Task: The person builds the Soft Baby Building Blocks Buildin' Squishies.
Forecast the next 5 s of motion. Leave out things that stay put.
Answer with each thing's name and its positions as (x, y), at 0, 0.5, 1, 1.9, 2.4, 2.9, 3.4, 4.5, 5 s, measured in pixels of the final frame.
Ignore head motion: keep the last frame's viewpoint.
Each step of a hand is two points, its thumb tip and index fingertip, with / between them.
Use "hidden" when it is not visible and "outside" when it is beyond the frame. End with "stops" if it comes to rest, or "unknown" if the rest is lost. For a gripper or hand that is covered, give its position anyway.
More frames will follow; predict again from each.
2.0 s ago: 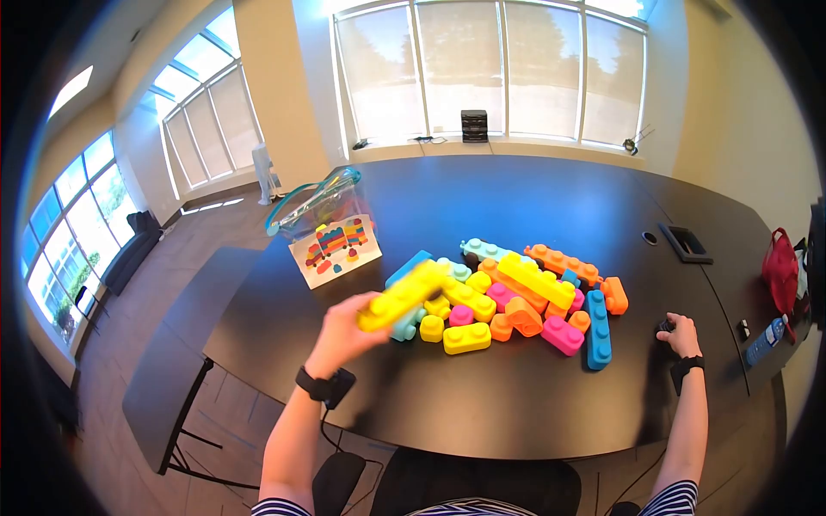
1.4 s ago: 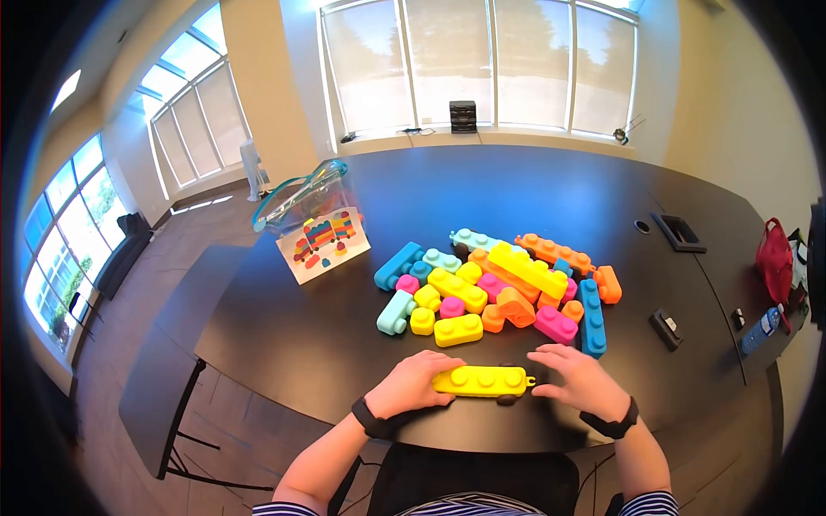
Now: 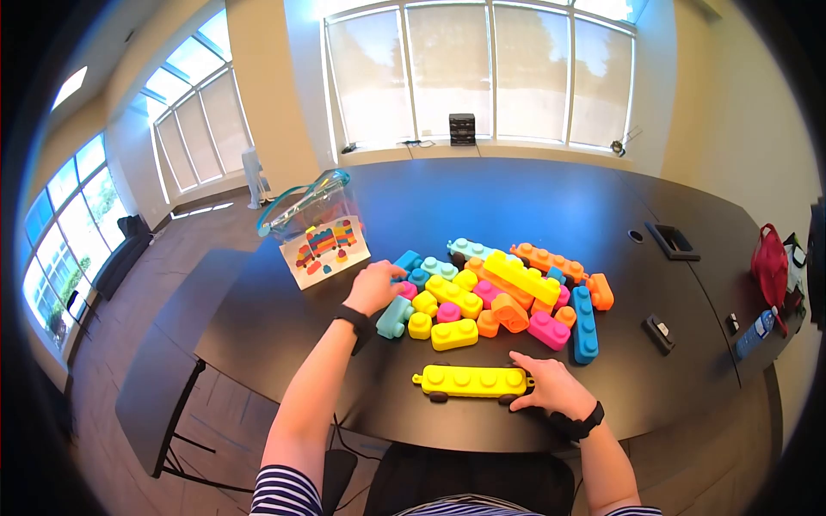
pink one-stud block: (407, 290) (404, 281) (420, 361) (436, 372) (434, 371) (433, 372) hidden (431, 371) (433, 370)
long yellow four-stud block: (521, 276) (521, 276) (521, 276) (521, 276) (523, 276) (543, 234) (543, 249) stops
pink three-stud block: (560, 295) (560, 295) (560, 295) (560, 295) (560, 295) (560, 295) (560, 295) (536, 268) (477, 372)
left hand: (402, 287)/(402, 275) (403, 280)/(399, 269) (419, 364)/(416, 349) (444, 382)/(446, 356) stops
right hand: (511, 409)/(513, 354) (503, 408)/(504, 355) (503, 407)/(507, 359) (503, 405)/(508, 362) (546, 297)/(554, 279) (561, 257)/(568, 239) (566, 271)/(571, 260) (566, 272)/(572, 262) (517, 375)/(512, 356)

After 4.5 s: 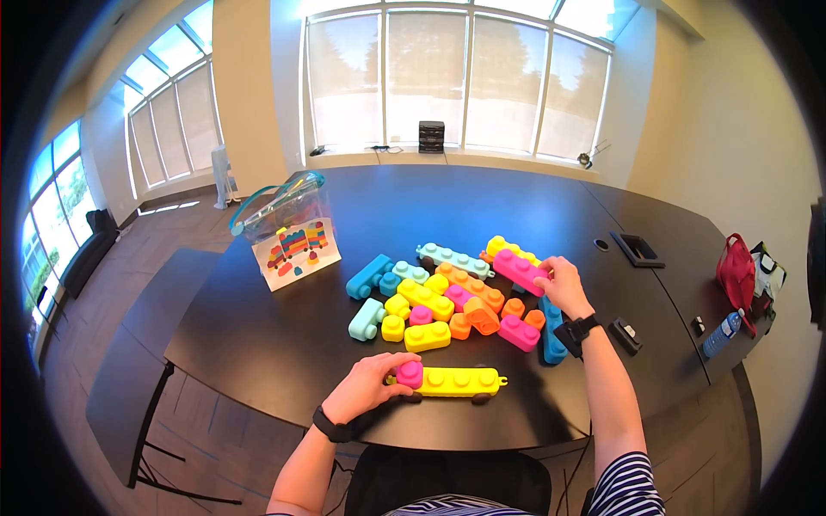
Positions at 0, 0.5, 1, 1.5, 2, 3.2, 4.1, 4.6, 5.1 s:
yellow wheeled train base: (452, 382) (457, 390) (453, 391) (450, 393) (440, 392) (436, 392) (444, 392) stops
pink three-stud block: (520, 271) (470, 368) (467, 373) (464, 376) (450, 374) (443, 376) (457, 379) (456, 380) (459, 386)
yellow one-stud block: (392, 328) (392, 328) (392, 328) (392, 328) (392, 328) (391, 328) (429, 365) stops
left hand: (414, 393)/(417, 358) (417, 392)/(410, 360) (414, 391)/(411, 360) (413, 392)/(410, 359) (414, 391)/(410, 358) (408, 400)/(399, 357) (409, 392)/(401, 362) stops
right hand: (536, 279)/(541, 269) (493, 376)/(487, 358) (493, 384)/(478, 366) (482, 385)/(463, 354) (459, 405)/(430, 361) (395, 335)/(389, 318) (433, 370)/(424, 350) (433, 375)/(424, 356) (436, 377)/(427, 357)

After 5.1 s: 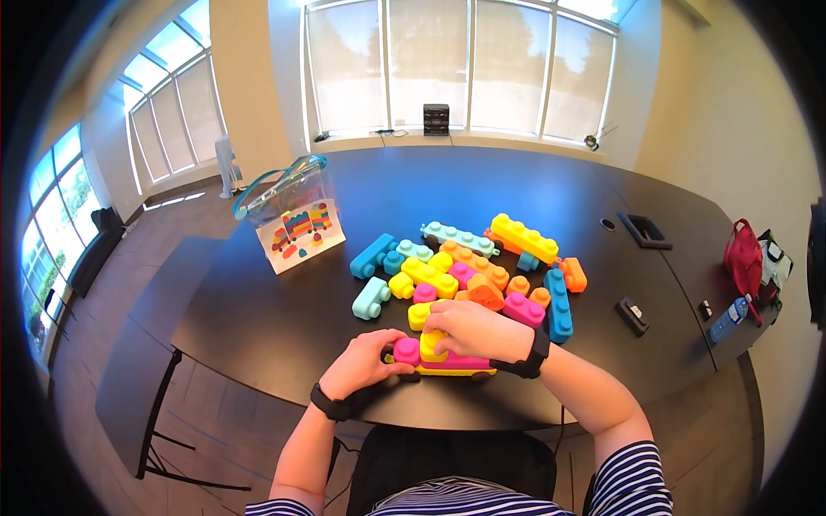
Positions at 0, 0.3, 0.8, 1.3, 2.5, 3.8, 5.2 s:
light blue two-stud block: (370, 298) (370, 298) (367, 293) (440, 310) (472, 347) stops
orange one-stud block: (518, 286) (518, 286) (518, 286) (518, 286) (518, 286) (519, 283) (466, 336)
left hand: (414, 371)/(405, 341) (375, 341)/(363, 302) (369, 313)/(355, 292) (425, 315)/(435, 300) (440, 365)/(440, 329) (438, 366)/(439, 332) (453, 363)/(444, 332)
right hand: (438, 354)/(430, 334) (467, 328)/(454, 295) (490, 313)/(479, 287) (453, 325)/(436, 289) (479, 363)/(471, 332) (519, 292)/(516, 274) (475, 348)/(455, 322)

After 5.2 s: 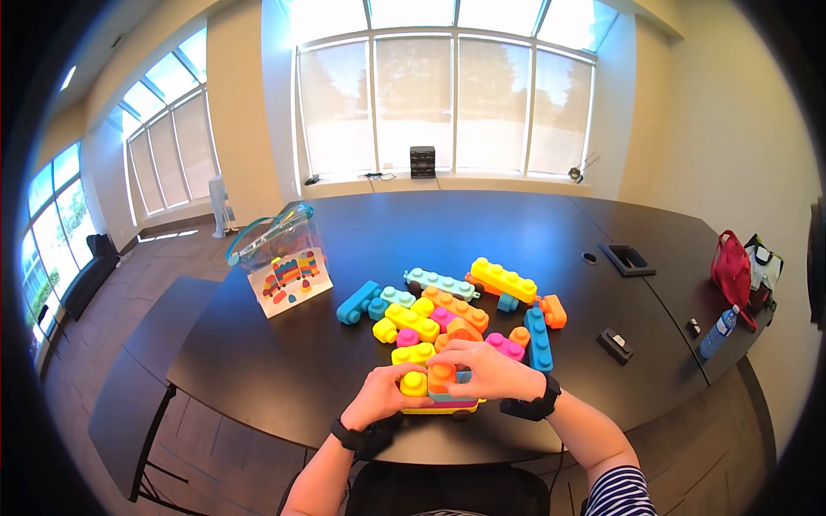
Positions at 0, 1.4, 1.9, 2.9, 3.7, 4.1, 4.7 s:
yellow wheeled train base: (438, 410) (436, 412) (434, 411) (430, 409) (351, 394) (309, 362) (310, 354)
pink three-stud block: (450, 404) (451, 405) (446, 405) (441, 403) (363, 387) (317, 353) (317, 343)
yellow one-stud block: (413, 384) (413, 382) (413, 381) (408, 380) (327, 370) (308, 354) (287, 334)
light blue two-stud block: (457, 387) (461, 389) (460, 387) (452, 395) (363, 377) (316, 342) (316, 332)
orange one-stud block: (441, 377) (441, 378) (440, 377) (434, 376) (341, 361) (295, 328) (299, 318)
orange one-stud block: (519, 337) (520, 336) (519, 335) (463, 375) (368, 357) (318, 322) (321, 312)
left hand: (432, 402)/(423, 374) (437, 401)/(428, 360) (440, 397)/(434, 364) (435, 397)/(429, 364) (350, 388)/(339, 358) (305, 357)/(296, 330) (304, 357)/(289, 329)
right hand: (450, 387)/(431, 364) (521, 335)/(515, 314) (522, 345)/(515, 325) (470, 385)/(459, 363) (472, 377)/(464, 337) (471, 378)/(463, 345) (424, 300)/(414, 273)

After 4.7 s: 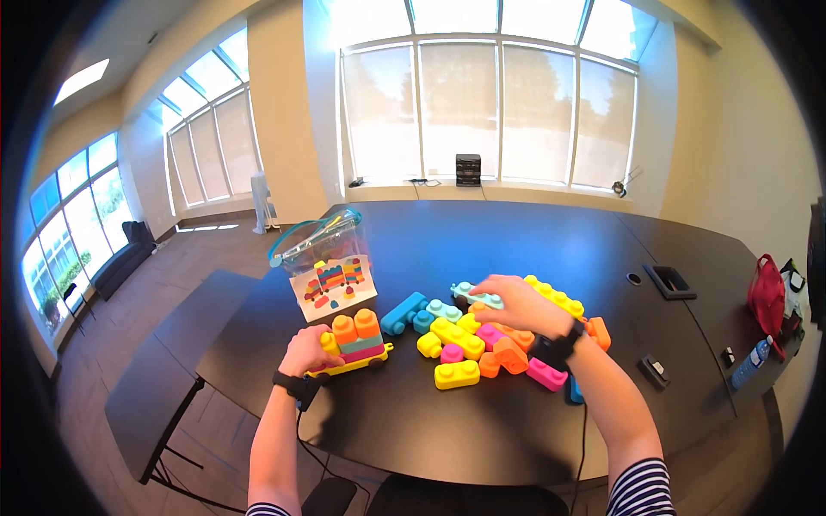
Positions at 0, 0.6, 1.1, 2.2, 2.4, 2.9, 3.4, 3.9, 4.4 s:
yellow wheeled train base: (351, 365) (345, 363) (363, 344) (403, 320) stops
pink three-stud block: (360, 355) (350, 355) (370, 333) (410, 311) stops
yellow one-stud block: (329, 343) (317, 344) (342, 324) (390, 300) stops
light blue two-stud block: (360, 344) (350, 346) (372, 322) (418, 298) stops
orange one-stud block: (343, 329) (333, 330) (359, 308) (407, 283) stops
orange one-stud block: (366, 324) (356, 324) (378, 301) (426, 278) stops
light blue wheeled train base: (478, 297) (478, 297) (478, 297) (479, 290) (480, 253) (476, 413) (475, 424) (486, 423) (485, 423)
orange two-stud block: (511, 355) (511, 355) (511, 355) (511, 355) (511, 355) (511, 355) (511, 355) (544, 375) (565, 356)
teal three-stud block: (404, 313) (399, 321) (426, 339) (437, 337) stops
left hand: (343, 366)/(330, 336) (331, 371)/(317, 344) (351, 348)/(340, 325) (378, 338)/(358, 297) (375, 365)/(355, 320) (420, 430)/(420, 375) (446, 442)/(446, 401) stops
right hand: (475, 320)/(467, 290) (414, 336)/(399, 313) (441, 349)/(422, 331) (489, 306)/(493, 293) (488, 280)/(494, 262) (498, 434)/(490, 403) (493, 440)/(489, 414) (543, 376)/(547, 354) (556, 336)/(564, 324)

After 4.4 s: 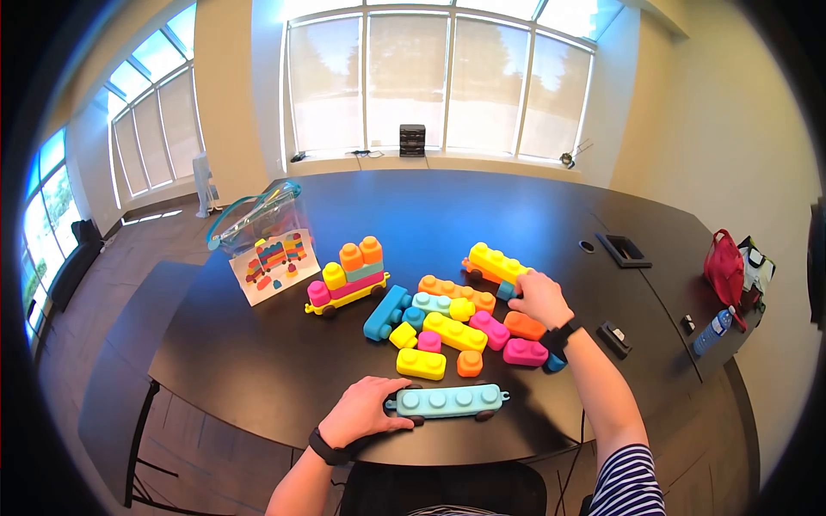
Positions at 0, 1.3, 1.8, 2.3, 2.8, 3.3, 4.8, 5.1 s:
long orange four-stud block: (457, 292) (453, 395) (445, 396) (442, 396) (448, 396) (445, 396) (443, 405) (443, 406)
teal one-stud block: (413, 317) (413, 317) (413, 317) (413, 317) (413, 317) (413, 316) (405, 391) (405, 392)
left hand: (413, 425)/(408, 383) (415, 424)/(409, 383) (420, 421)/(414, 365) (420, 415)/(419, 376) (419, 415)/(414, 383) (416, 415)/(409, 384) (413, 416)/(401, 391) (413, 418)/(402, 390)
right hand: (513, 305)/(520, 293) (495, 406)/(471, 374) (474, 402)/(460, 375) (472, 403)/(461, 377) (482, 384)/(472, 366) (417, 316)/(414, 304) (407, 403)/(399, 382) (407, 402)/(397, 381)

